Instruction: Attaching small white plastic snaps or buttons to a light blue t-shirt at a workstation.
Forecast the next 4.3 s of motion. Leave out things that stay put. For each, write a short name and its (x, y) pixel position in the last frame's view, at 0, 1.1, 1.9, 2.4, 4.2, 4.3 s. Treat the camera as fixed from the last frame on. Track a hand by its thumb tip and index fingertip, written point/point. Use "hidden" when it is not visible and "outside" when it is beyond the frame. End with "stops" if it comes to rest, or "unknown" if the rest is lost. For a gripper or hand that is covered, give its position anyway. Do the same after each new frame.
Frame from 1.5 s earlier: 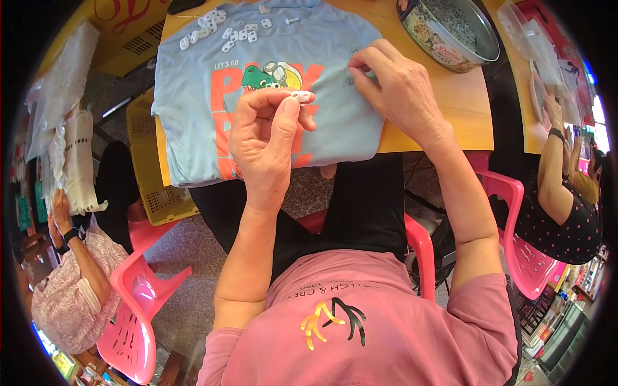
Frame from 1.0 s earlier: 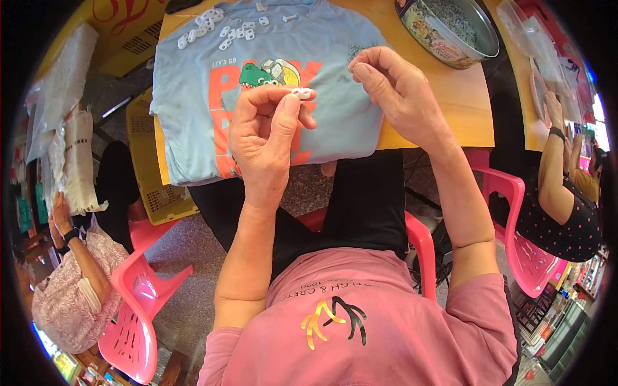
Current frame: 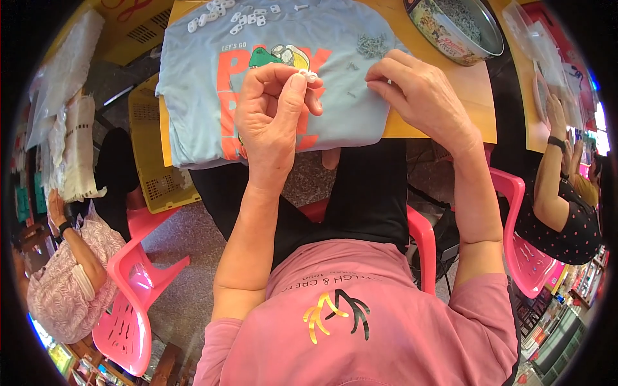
small metal spring: hidden (343, 64) (323, 73) hidden (320, 71) (320, 71)
left hand: (299, 78)/(297, 75) (307, 77)/(303, 73) (315, 79)/(308, 75) (305, 73)/(301, 73) (312, 73)/(311, 75) (313, 73)/(311, 75)
right hand: (378, 83)/(381, 77) (360, 72)/(350, 59) (329, 69)/(325, 66) (315, 72)/(317, 68) (326, 59)/(322, 60) (326, 59)/(322, 60)

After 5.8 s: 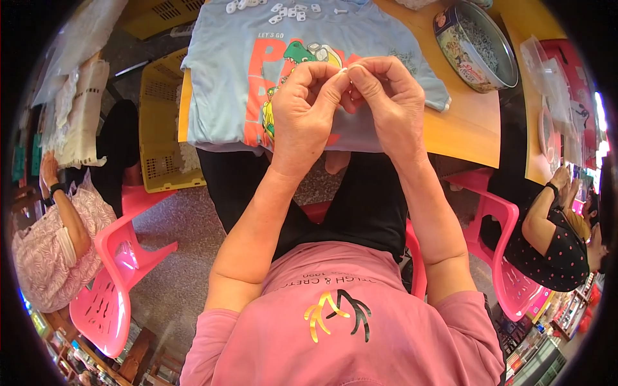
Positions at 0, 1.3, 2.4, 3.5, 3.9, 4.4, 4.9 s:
right hand: (355, 70)/(354, 69) (361, 62)/(351, 64) (348, 65)/(345, 66) (360, 77)/(369, 74) (354, 77)/(360, 74) (363, 72)/(373, 67) (352, 79)/(363, 79)

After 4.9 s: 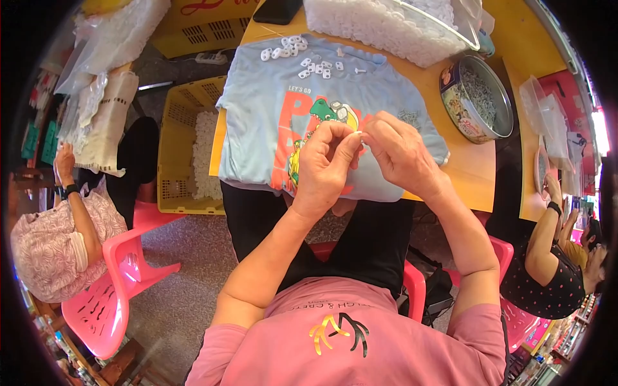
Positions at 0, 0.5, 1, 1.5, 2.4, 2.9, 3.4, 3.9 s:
white plastic clip piece: (359, 134) (360, 127) (361, 131) (353, 124) (356, 124) (346, 121) (349, 125) (352, 126)
white plastic clip piece: hidden hidden hidden hidden (323, 53) (371, 106) (373, 116) (371, 118)
left hand: (358, 136)/(356, 139) (359, 128)/(356, 134) (359, 135)/(357, 139) (354, 127)/(354, 133) (356, 127)/(355, 129) (343, 125)/(344, 125) (348, 128)/(347, 128) (350, 129)/(348, 129)
right hand: (367, 138)/(376, 138) (376, 125)/(383, 126) (369, 134)/(378, 134) (365, 102)/(368, 107) (324, 58)/(324, 55) (383, 109)/(368, 103) (388, 116)/(371, 116) (382, 120)/(369, 114)

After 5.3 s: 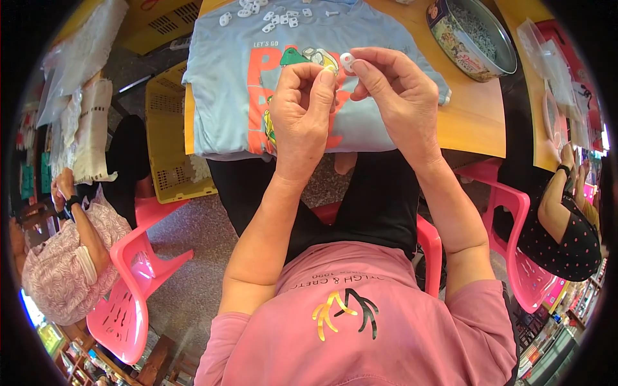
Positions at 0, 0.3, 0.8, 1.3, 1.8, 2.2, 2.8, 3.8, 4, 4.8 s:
white plastic clip piece: (329, 69) (330, 69) (329, 69) (329, 70) (329, 69) (326, 69) (324, 75) (305, 89) (306, 92) (143, 98)
white plastic clip piece: (348, 62) (347, 62) (349, 62) (346, 65) (341, 65) (332, 64) (330, 66) (304, 84) (305, 88) (138, 93)
left hand: (328, 74)/(328, 74) (329, 74)/(326, 75) (329, 74)/(327, 75) (329, 74)/(327, 75) (331, 74)/(328, 76) (325, 73)/(323, 75) (295, 75)/(317, 66) (290, 97)/(329, 61) (295, 101)/(327, 69) (276, 67)/(295, 43)
right hand: (358, 67)/(354, 55) (357, 69)/(354, 54) (358, 69)/(356, 53) (357, 69)/(352, 56) (353, 72)/(349, 56) (343, 72)/(341, 58) (345, 68)/(335, 59) (321, 88)/(310, 77) (324, 93)/(313, 81) (172, 36)/(166, 35)

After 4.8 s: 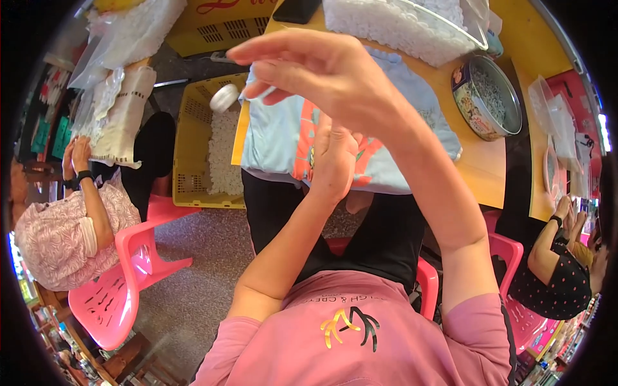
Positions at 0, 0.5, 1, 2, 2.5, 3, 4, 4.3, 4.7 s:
white plastic clip piece: hidden hidden hidden (371, 116) (359, 114) (361, 115) (379, 125) stops
left hand: (332, 109)/(346, 90) (369, 120)/(375, 106) (376, 126)/(382, 112) (365, 118)/(366, 115) (351, 118)/(353, 113) (353, 118)/(355, 114) (372, 125)/(373, 124) (375, 128)/(375, 125) (377, 130)/(375, 129)
right hand: (271, 59)/(257, 54) (306, 33)/(303, 28) (301, 47)/(303, 43) (378, 107)/(378, 112) (417, 123)/(418, 118) (402, 124)/(403, 116) (394, 114)/(385, 118) (392, 115)/(384, 120) (388, 119)/(384, 123)

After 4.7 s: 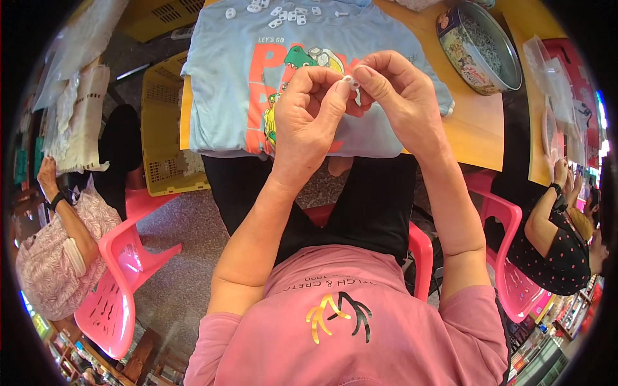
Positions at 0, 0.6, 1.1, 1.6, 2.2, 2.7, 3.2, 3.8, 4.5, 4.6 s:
white plastic clip piece: (350, 81) (341, 74) (344, 69) (346, 73) (348, 75) (348, 76) (350, 74) (355, 82) (371, 87) (371, 86)
small metal spring: (354, 82) (353, 77) (351, 74) (352, 75) (354, 77) (356, 77) (358, 77) (360, 82) (380, 85) (380, 85)
left hand: (346, 85)/(345, 83) (340, 80)/(339, 79) (340, 74)/(344, 75) (345, 76)/(346, 81) (352, 82)/(347, 83) (351, 83)/(348, 83) (352, 79)/(348, 82) (355, 88)/(354, 91) (367, 91)/(364, 94) (368, 92)/(365, 94)
right hand: (359, 70)/(355, 75) (348, 71)/(351, 72) (358, 65)/(355, 63) (377, 59)/(367, 55) (366, 81)/(373, 76) (367, 80)/(368, 77) (374, 76)/(378, 67) (373, 86)/(376, 84) (247, 9)/(239, 6) (246, 9)/(239, 7)

